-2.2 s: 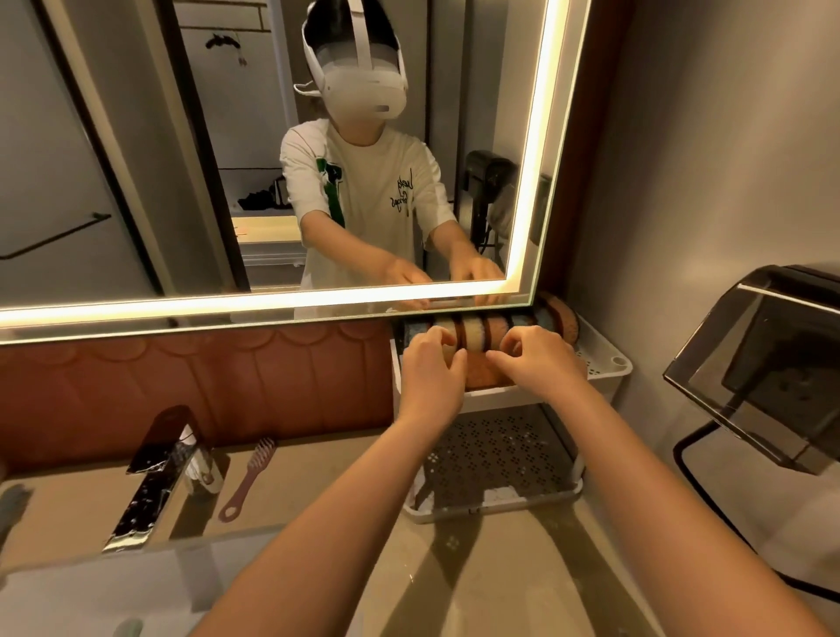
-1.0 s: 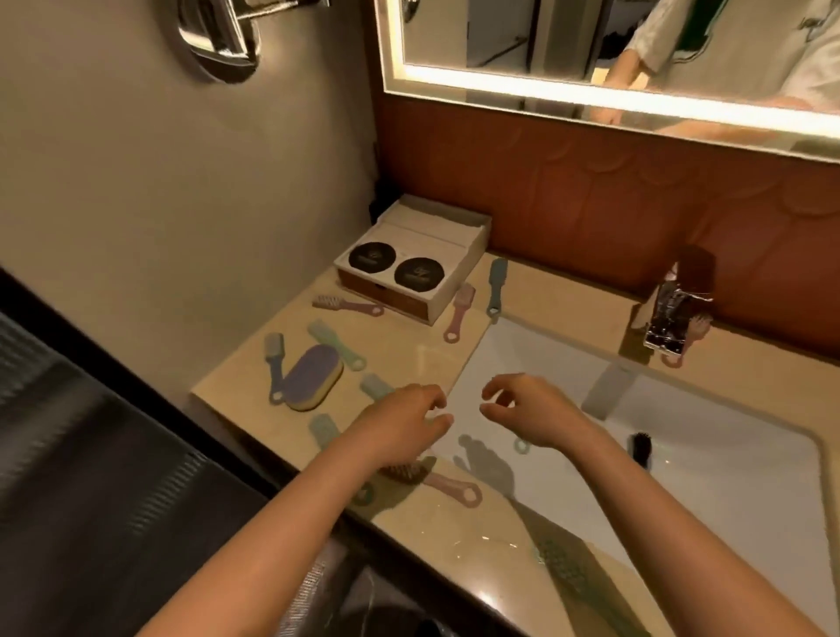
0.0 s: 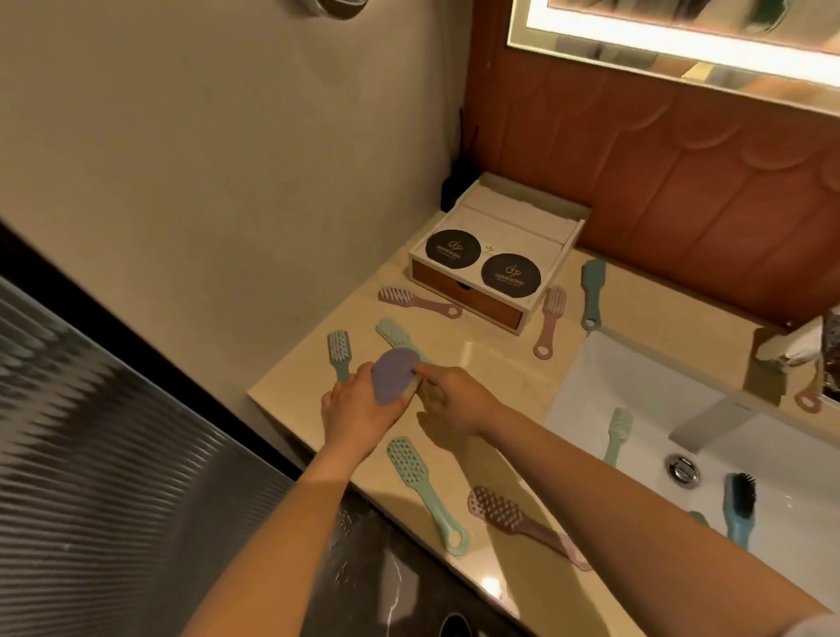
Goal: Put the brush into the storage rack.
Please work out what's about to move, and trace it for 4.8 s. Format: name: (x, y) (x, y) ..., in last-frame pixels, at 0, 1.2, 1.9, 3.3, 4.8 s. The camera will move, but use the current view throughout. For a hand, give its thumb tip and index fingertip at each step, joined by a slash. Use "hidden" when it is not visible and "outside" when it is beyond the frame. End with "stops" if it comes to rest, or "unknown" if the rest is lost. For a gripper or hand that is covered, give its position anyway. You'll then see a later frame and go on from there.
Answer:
purple and orange oval sponge: (395, 374) outside outside outside outside
left hand: (405, 392)/(377, 370) (826, 447)/(786, 406) outside outside outside
right hand: (424, 407)/(414, 366) (835, 453)/outside outside unknown

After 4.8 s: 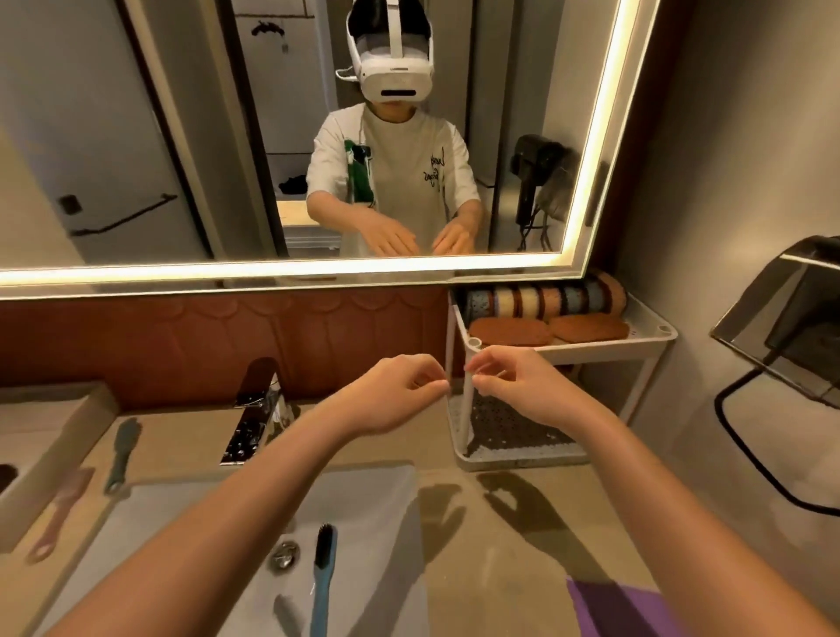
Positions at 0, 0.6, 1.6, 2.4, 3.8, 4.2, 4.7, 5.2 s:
wide pink brush: outside outside outside outside (166, 586) (342, 507) (401, 467) (411, 475)
wide mint green brush: outside outside outside (173, 605) (309, 594) (454, 505) (486, 438) (486, 460)
left hand: (452, 380)/(453, 377) (193, 608)/(200, 595) outside outside (187, 597)/(196, 601) (353, 516)/(357, 516) (407, 475)/(416, 471) (415, 481)/(423, 476)
right hand: (466, 371)/(458, 367) (277, 605)/(273, 600) outside (106, 625)/(130, 580) (278, 543)/(259, 550) (434, 486)/(434, 482) (485, 429)/(483, 420) (482, 446)/(481, 446)

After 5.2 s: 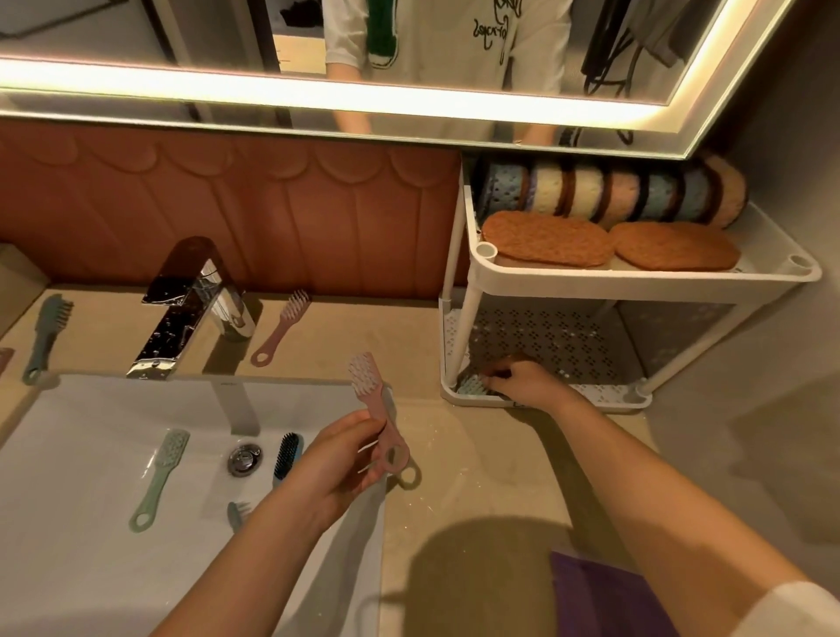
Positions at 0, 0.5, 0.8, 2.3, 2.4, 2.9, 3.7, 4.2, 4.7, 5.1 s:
wide pink brush: (379, 412) (432, 437) (455, 437) (505, 375) stops
wide mint green brush: (483, 386) (504, 393) stops
light green brush: (159, 479) (159, 479) (159, 479) (159, 479) (159, 479) (159, 479) (159, 479) (161, 461) (168, 491) (139, 495)
dark teal brush: (238, 516) (238, 516) (238, 516) (238, 516) (238, 516) (238, 516) (228, 548) (221, 517) (197, 518) (192, 529)
left hand: (384, 422)/(393, 419) (430, 454)/(434, 458) (451, 454)/(444, 463) (435, 400)/(427, 387) (408, 427)/(405, 423) (196, 540)/(199, 539) (125, 557)/(97, 544) (156, 490)/(144, 483) (165, 503)/(152, 514) (117, 526)/(131, 510)
right hand: (480, 378)/(479, 375) (422, 399)/(438, 382) (447, 397)/(457, 385) (468, 373)/(464, 372) (444, 392)/(440, 391) (244, 506)/(246, 498) (235, 527)/(243, 514) (228, 517)/(245, 490) (218, 481)/(228, 459) (225, 489)/(233, 476)

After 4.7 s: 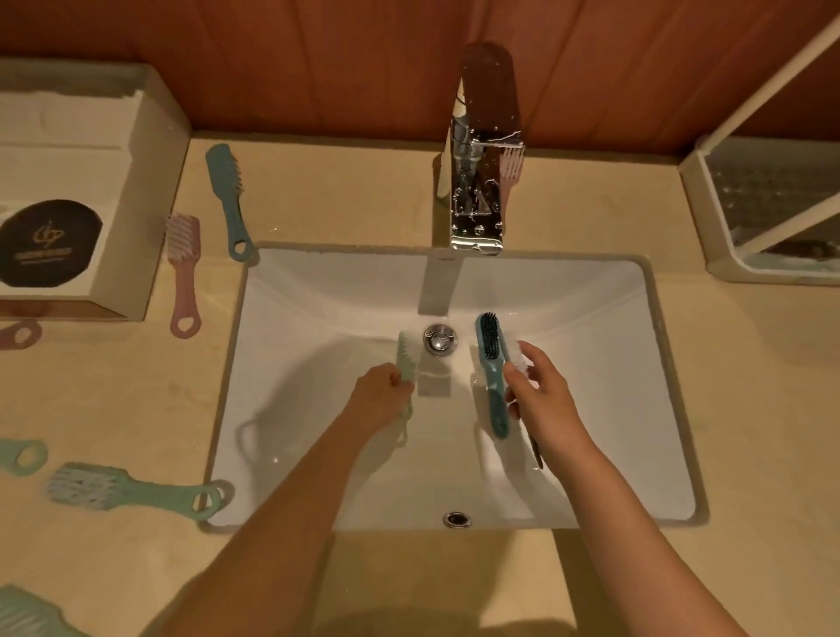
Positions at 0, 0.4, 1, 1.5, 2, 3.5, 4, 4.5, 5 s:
light green brush: (406, 372) (483, 380) (716, 364) (787, 283) (771, 285) outside (781, 181) (752, 185) hidden
dark teal brush: (526, 401) (581, 415) outside outside (839, 209) outside outside outside hidden
left hand: (404, 383)/(402, 394) (478, 411)/(483, 395) (688, 402)/(704, 399) (772, 295)/(771, 311) (750, 302)/(769, 318) outside outside/(831, 184) outside/(827, 180) outside
right hand: (506, 363)/(505, 341) (557, 373)/(550, 358) (791, 358)/(776, 338) outside (769, 220)/(745, 200) outside (791, 188)/(785, 166) (773, 192)/(749, 172) outside/(837, 204)

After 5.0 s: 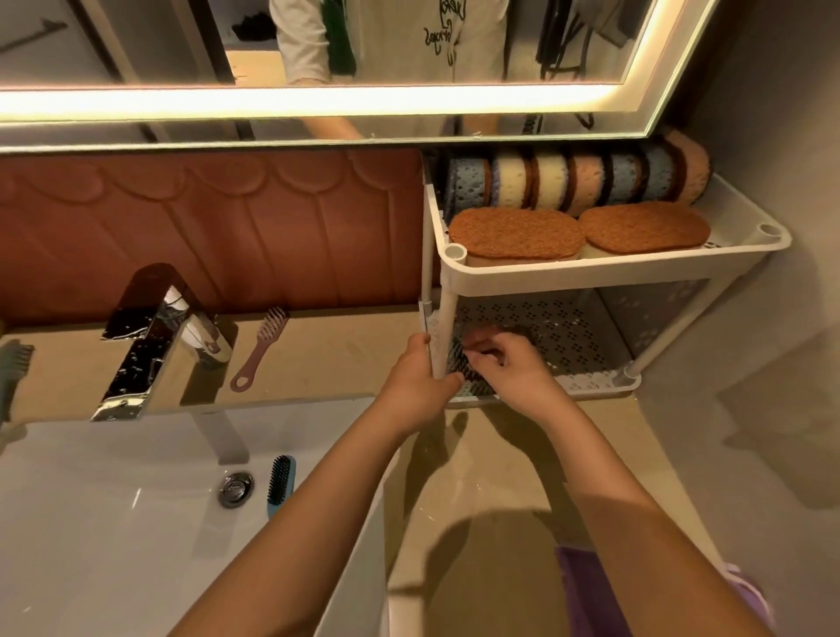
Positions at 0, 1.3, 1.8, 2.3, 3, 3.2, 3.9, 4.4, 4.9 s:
teal blue brush: (10, 374) (10, 374) (14, 384) (44, 379) (83, 398) (92, 431) (76, 538) (124, 565) (246, 542)
slim pink brush: (259, 349) (259, 349) (261, 348) (275, 353) (280, 365) (276, 363) (180, 515) (196, 563) (318, 569)
left hand: (463, 368)/(440, 330) (10, 557)/(32, 546) outside/(2, 429) outside (16, 430)/(12, 435) (21, 466)/(26, 467) outside/(7, 582) (42, 616)/(80, 609) (184, 594)/(218, 573)
right hand: (468, 354)/(457, 344) (190, 447)/(191, 455) (234, 386)/(241, 356) (255, 368)/(269, 353) (267, 394)/(292, 384) (270, 395)/(282, 392) (166, 551)/(151, 530) (199, 593)/(171, 591) (295, 597)/(286, 583)

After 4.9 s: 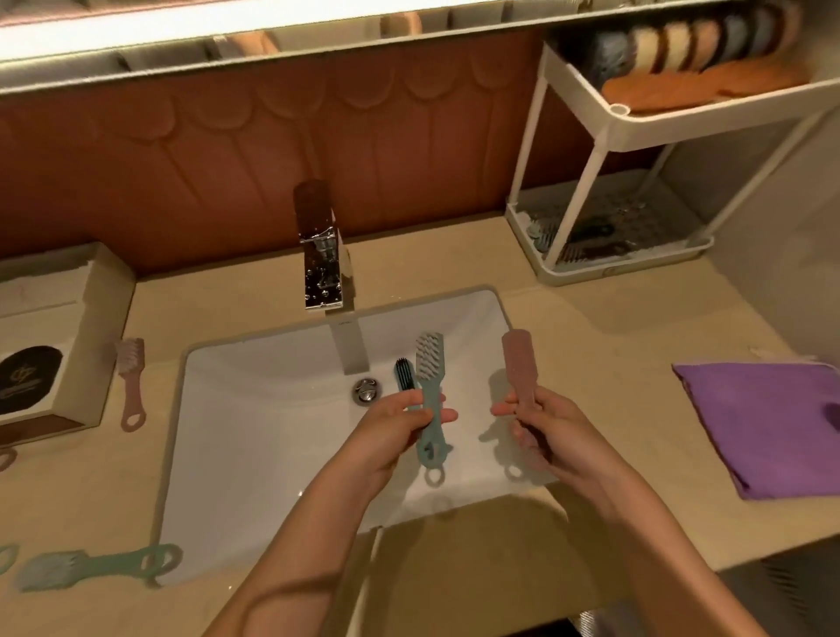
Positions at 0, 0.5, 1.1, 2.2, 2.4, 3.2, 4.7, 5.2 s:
teal blue brush: (430, 398) (571, 309) (557, 241) (538, 264) (544, 270) (628, 247) (628, 250) (671, 240)
slim pink brush: (524, 384) (628, 330) (578, 203) (538, 216) (540, 213) (584, 208) stops
left hand: (430, 413)/(448, 398) (533, 339)/(559, 327) (521, 266)/(542, 258) (511, 293)/(530, 286) (516, 297)/(534, 290) (603, 277)/(607, 278) (581, 201)/(565, 208) (559, 301)/(548, 299)
right hand: (508, 408)/(497, 401) (618, 314)/(604, 320) (578, 202)/(578, 202) (557, 213)/(539, 213) (559, 212)/(542, 213) (600, 267)/(600, 251) (622, 248)/(604, 251) (597, 274)/(580, 271)

